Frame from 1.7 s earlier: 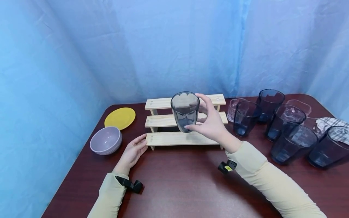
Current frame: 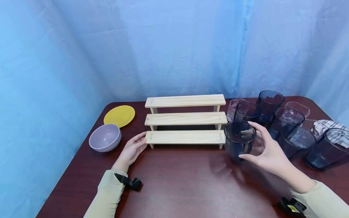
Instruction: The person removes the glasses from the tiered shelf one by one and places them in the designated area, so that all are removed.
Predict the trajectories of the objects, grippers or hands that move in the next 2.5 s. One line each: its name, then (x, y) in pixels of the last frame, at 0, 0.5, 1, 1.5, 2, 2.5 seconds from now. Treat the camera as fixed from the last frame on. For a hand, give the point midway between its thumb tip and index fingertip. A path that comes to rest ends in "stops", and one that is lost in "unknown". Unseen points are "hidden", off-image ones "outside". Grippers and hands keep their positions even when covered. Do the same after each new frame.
dark smoky drinking glass: (239, 140) (250, 145) (252, 144) (255, 143) (255, 141) (253, 139)
right hand: (246, 139) (257, 142) (258, 142) (262, 141) (262, 139) (261, 138)

